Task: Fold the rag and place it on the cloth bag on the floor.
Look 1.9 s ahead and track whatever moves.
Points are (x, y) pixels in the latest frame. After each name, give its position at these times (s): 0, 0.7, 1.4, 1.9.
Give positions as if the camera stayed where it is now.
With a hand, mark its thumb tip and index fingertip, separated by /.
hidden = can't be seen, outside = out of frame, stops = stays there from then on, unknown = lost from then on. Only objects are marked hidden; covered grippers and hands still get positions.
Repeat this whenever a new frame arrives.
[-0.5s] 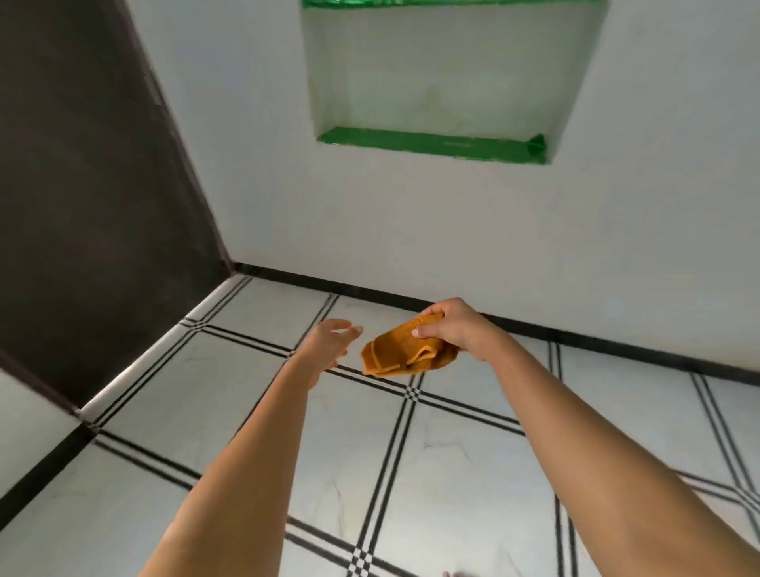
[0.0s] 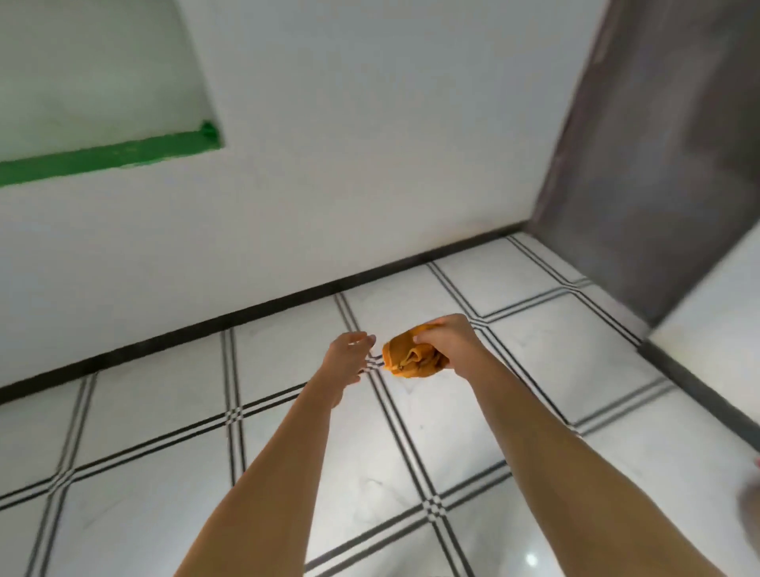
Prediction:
orange rag: (413, 353) outside outside outside
left hand: (374, 334)/(371, 337) outside outside outside
right hand: (417, 342)/(415, 338) outside outside outside

